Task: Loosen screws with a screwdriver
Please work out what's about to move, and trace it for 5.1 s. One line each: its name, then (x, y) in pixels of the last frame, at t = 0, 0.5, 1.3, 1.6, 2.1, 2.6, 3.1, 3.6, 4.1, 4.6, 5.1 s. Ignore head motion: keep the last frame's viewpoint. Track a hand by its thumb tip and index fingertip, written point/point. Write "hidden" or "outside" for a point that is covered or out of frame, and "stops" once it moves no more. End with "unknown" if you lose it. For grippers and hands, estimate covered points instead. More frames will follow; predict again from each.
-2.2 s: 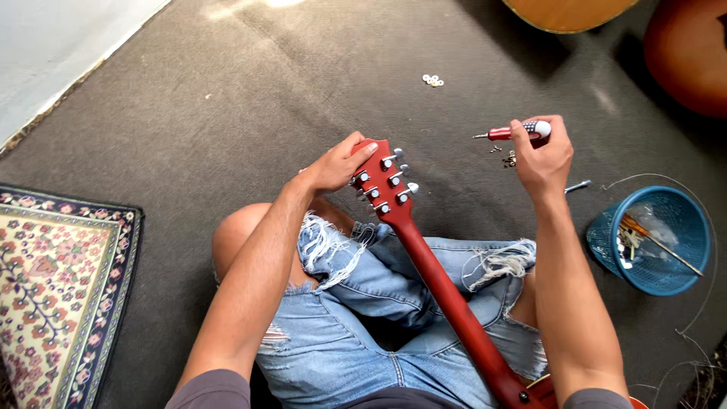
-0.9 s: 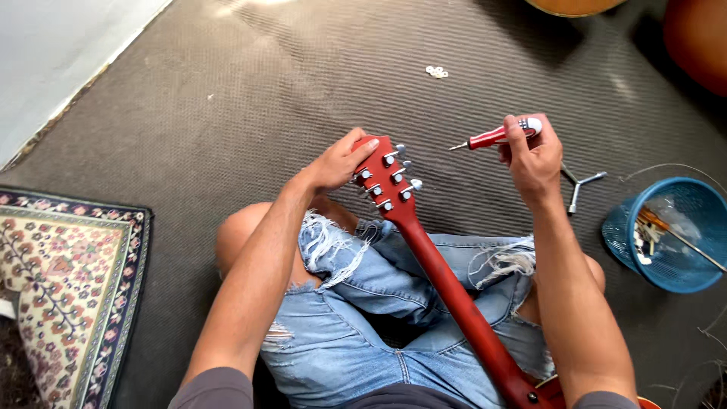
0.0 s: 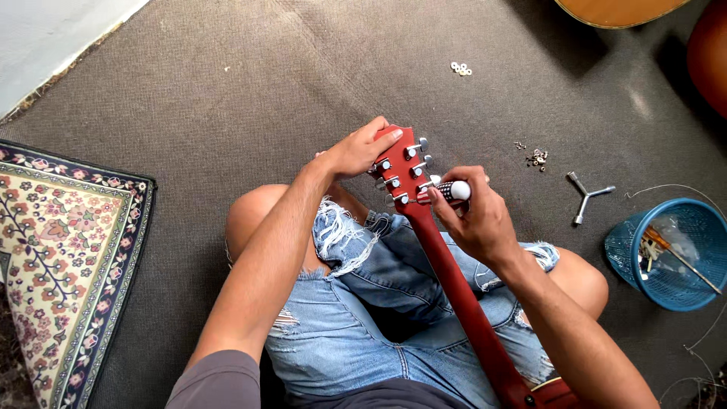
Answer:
red and white screwdriver: (442, 193) (443, 193) (435, 207) (426, 210) (429, 207) (432, 207) (434, 207) (434, 205) (436, 209) (437, 207) (440, 204)
right hand: (434, 191)/(449, 179) (437, 192)/(450, 180) (427, 217)/(441, 203) (420, 227)/(431, 214) (424, 219)/(430, 199) (422, 220)/(427, 192) (423, 219)/(431, 189) (431, 212)/(435, 192) (428, 216)/(433, 188) (427, 217)/(438, 178) (430, 207)/(446, 181)

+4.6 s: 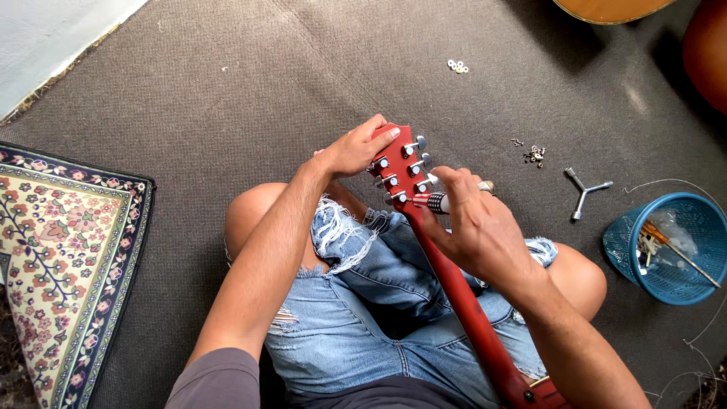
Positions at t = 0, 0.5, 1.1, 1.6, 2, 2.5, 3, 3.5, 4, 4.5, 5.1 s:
guitar with red neck: (444, 268) (445, 268) (445, 268) (445, 268) (444, 268) (445, 268) (444, 267) (445, 267) (443, 262) (435, 249) (436, 249)
right hand: (422, 212)/(432, 173) (425, 201)/(440, 176) (425, 204)/(440, 183) (422, 212)/(437, 184) (425, 211)/(436, 183) (424, 218)/(435, 186) (421, 212)/(441, 180) (428, 203)/(444, 184) (425, 215)/(438, 180) (427, 215)/(441, 188) (419, 215)/(437, 197)

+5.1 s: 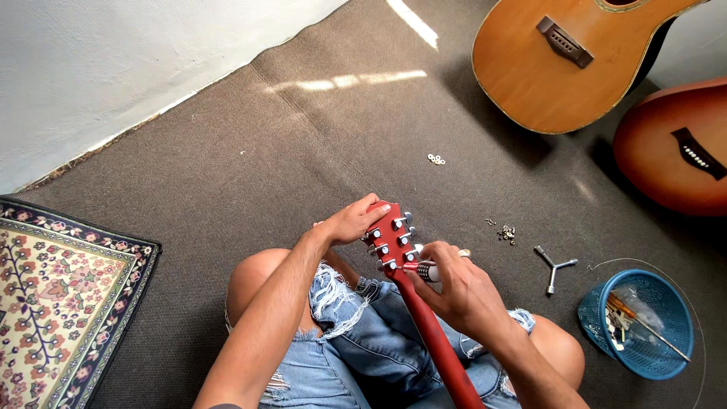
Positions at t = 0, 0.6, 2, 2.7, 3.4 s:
red and white screwdriver: (421, 269) (451, 254) (514, 224) (492, 244) (505, 261)
guitar with red neck: (423, 315) (424, 317) (426, 320) (425, 322) (435, 327)
right hand: (407, 278)/(423, 263) (435, 256)/(432, 248) (499, 230)/(508, 226) (485, 253)/(493, 239) (439, 394)/(464, 380)

